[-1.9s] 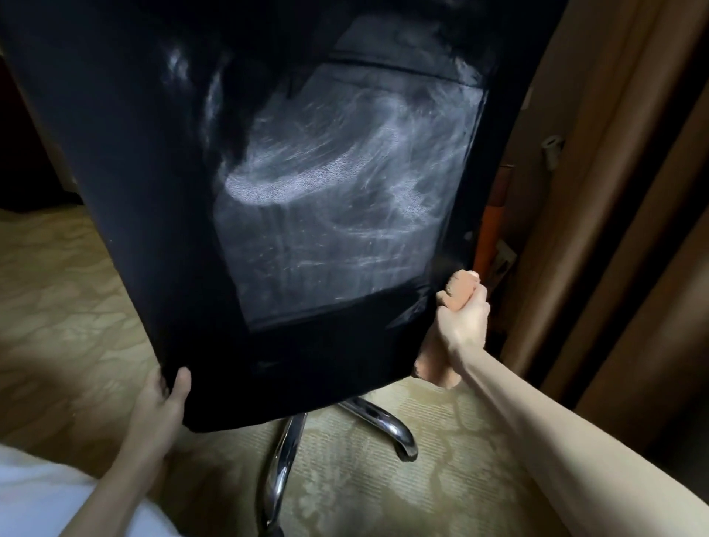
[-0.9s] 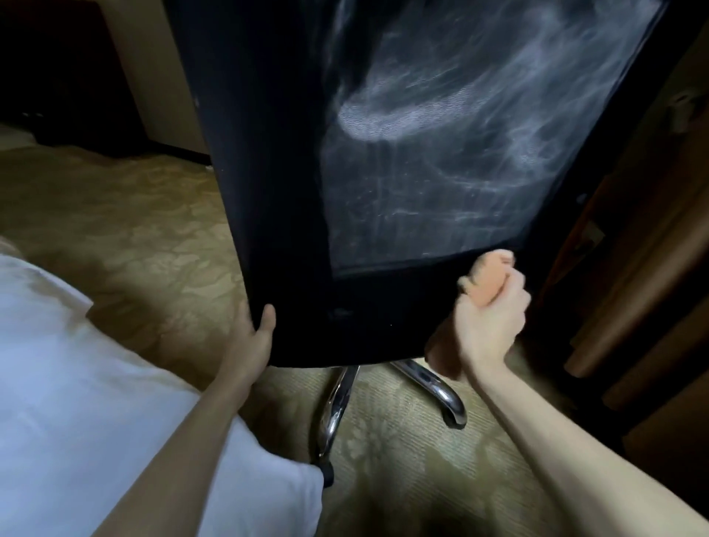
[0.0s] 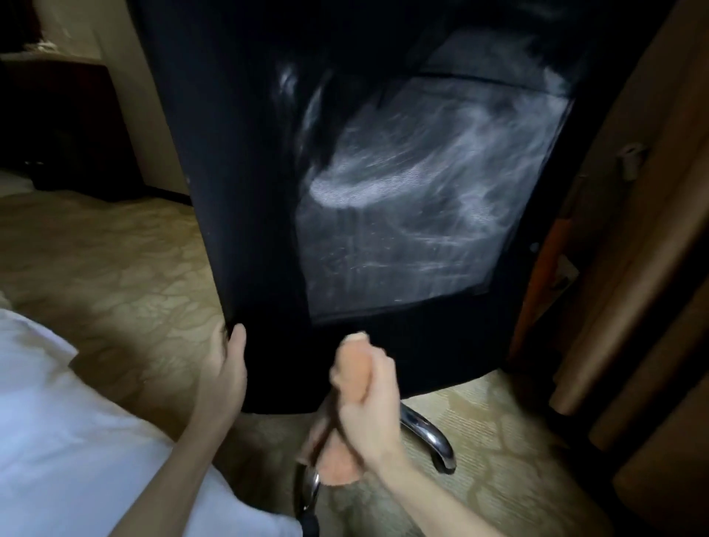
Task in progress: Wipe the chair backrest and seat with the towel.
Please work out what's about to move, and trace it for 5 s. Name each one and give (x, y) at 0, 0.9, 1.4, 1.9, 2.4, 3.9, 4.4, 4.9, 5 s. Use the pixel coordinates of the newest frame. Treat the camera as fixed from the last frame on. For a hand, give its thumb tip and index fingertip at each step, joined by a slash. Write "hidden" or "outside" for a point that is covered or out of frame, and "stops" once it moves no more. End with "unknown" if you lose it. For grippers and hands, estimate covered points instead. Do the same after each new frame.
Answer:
black office chair: (371, 205) (372, 197) (384, 200) (385, 207) (391, 199) (405, 208) (404, 221) (417, 213) (421, 209)
orange towel: (343, 404) (386, 329) (422, 296) (508, 263) (334, 314) (302, 291) (405, 253) (491, 220) (423, 233)
left hand: (237, 321)/(243, 311) (237, 239)/(207, 225) (220, 240)/(209, 237) (219, 241)/(202, 238) (222, 238)/(261, 259) (162, 207)/(197, 204) (203, 164)/(178, 155) (239, 160)/(181, 151) (228, 161)/(185, 156)
right hand: (341, 377)/(344, 362) (340, 330)/(366, 300) (410, 271)/(446, 258) (502, 244)/(527, 233) (263, 297)/(269, 280) (290, 281)/(316, 233) unknown

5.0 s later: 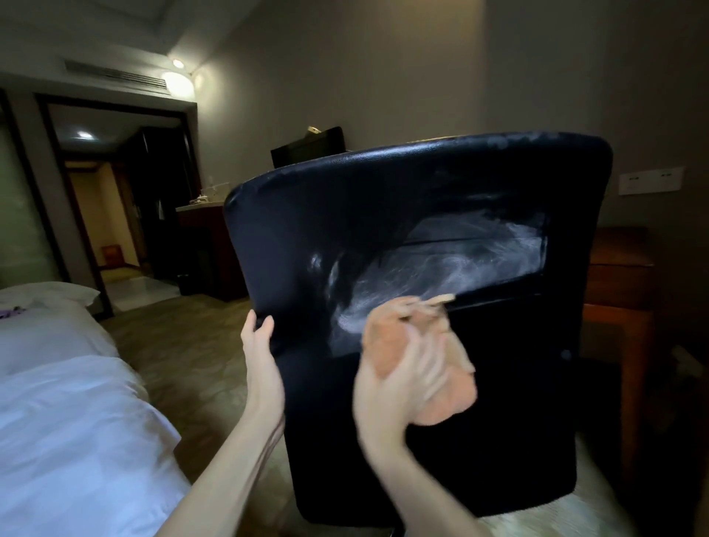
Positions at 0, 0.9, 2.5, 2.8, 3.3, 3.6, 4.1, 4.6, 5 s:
black office chair: (421, 332) (412, 341) (406, 342) (420, 345) (410, 349) (412, 347) (414, 342) (404, 345) (408, 348)
orange towel: (421, 354) (562, 308) (520, 274) (353, 300) (336, 302) (326, 304) (309, 306) (536, 241) (463, 254)
left hand: (272, 316)/(254, 305) (276, 309)/(246, 306) (262, 301)/(243, 309) (252, 319)/(259, 312) (254, 293)/(249, 285) unknown
right hand: (367, 353)/(398, 324) (533, 284)/(595, 283) (459, 281)/(521, 222) (311, 309)/(332, 244) unknown

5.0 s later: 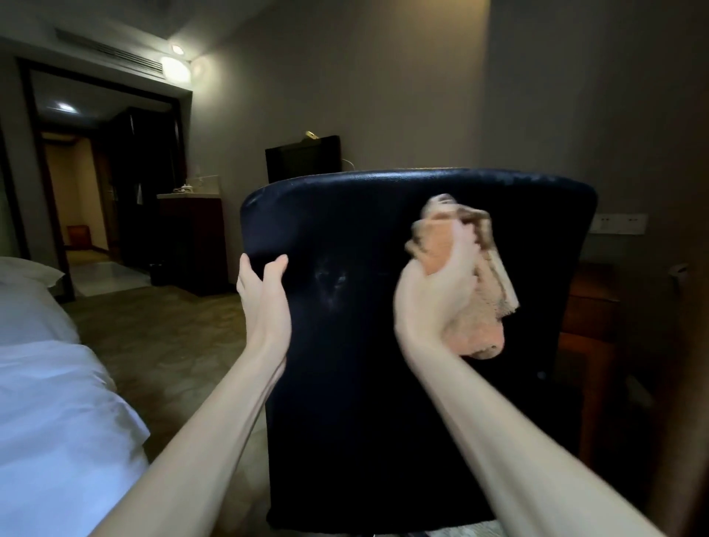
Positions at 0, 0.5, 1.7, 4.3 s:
black office chair: (404, 360) (413, 365) (414, 366) (366, 341)
orange towel: (465, 277) (413, 307) (314, 228) (467, 321)
left hand: (279, 254)/(244, 249) (256, 253)/(257, 248) (205, 269)/(253, 269) (354, 339)/(351, 335)
right hand: (417, 269)/(447, 225) (419, 334)/(420, 282) (285, 241)/(276, 187) (464, 300)/(454, 293)

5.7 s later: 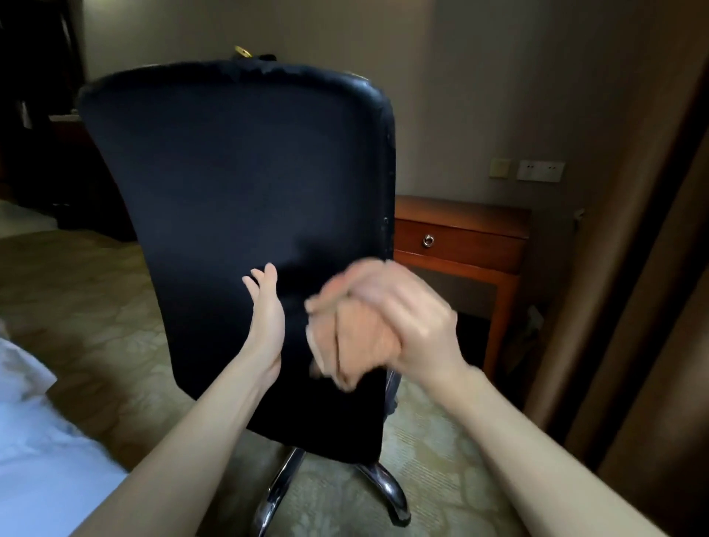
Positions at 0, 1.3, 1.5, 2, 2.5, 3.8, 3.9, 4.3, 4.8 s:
black office chair: (266, 271) (245, 325) (246, 304) (247, 315) (234, 312) (176, 246) (172, 237) (147, 180) (142, 162)
orange towel: (354, 327) (264, 270) (285, 379) (277, 326) (204, 452) (187, 153) (179, 144) (134, 29) (107, 85)
left hand: (265, 267)/(254, 270) (206, 235)/(247, 252) (196, 250)/(215, 254) (246, 231)/(244, 246) (193, 219)/(170, 207) (48, 63)/(88, 82) (62, 68)/(95, 83) (107, 102)/(107, 90) (89, 108)/(108, 91)
right hand: (371, 315)/(365, 285) (273, 277)/(266, 227) (297, 389)/(277, 339) (291, 316)/(282, 259) (214, 440)/(193, 412) (205, 138)/(197, 114) (198, 124)/(185, 98) (137, 17)/outside (103, 75)/(113, 75)

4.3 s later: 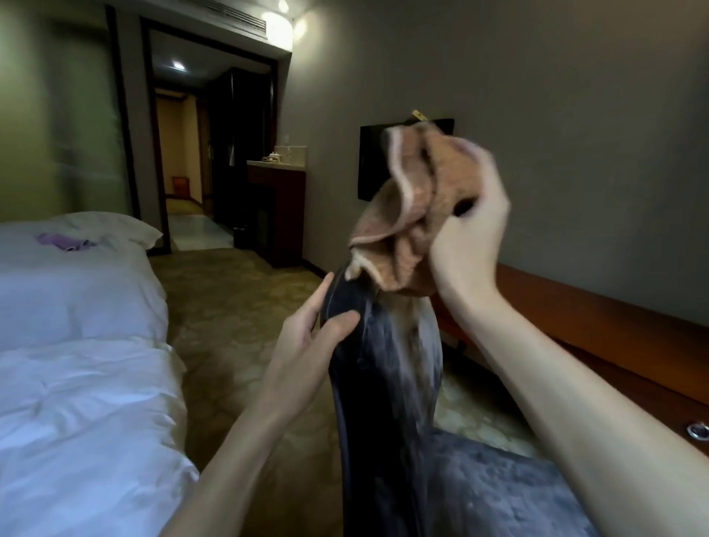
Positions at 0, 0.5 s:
black office chair: (393, 443) (386, 399)
orange towel: (412, 210) (338, 233)
left hand: (361, 315)/(353, 273) (332, 306)/(354, 275)
right hand: (419, 196)/(439, 151) (338, 226)/(345, 220)

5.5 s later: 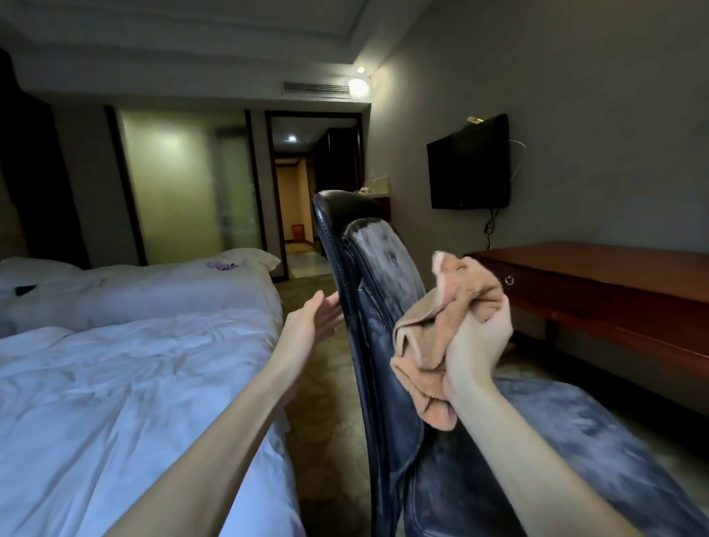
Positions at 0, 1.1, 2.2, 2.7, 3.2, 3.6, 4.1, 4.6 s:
black office chair: (404, 415) (404, 418) (399, 406) (384, 410) (395, 410) (407, 434) (418, 464) (411, 453)
orange towel: (441, 332) (392, 332) (419, 410) (402, 359) (433, 497) (437, 417) (415, 443) (411, 435)
left hand: (321, 294)/(345, 297) (307, 289)/(348, 301) (323, 311)/(343, 308) (329, 313)/(345, 322) (358, 333)/(343, 317) (369, 352)/(351, 324) (359, 351)/(345, 348) (323, 359)/(304, 374)
right hand: (454, 282)/(470, 275) (375, 308)/(367, 291) (398, 409)/(377, 370) (394, 340)/(378, 306) (413, 478)/(397, 452) (430, 395)/(404, 356) (417, 419)/(387, 379) (406, 407)/(377, 371)

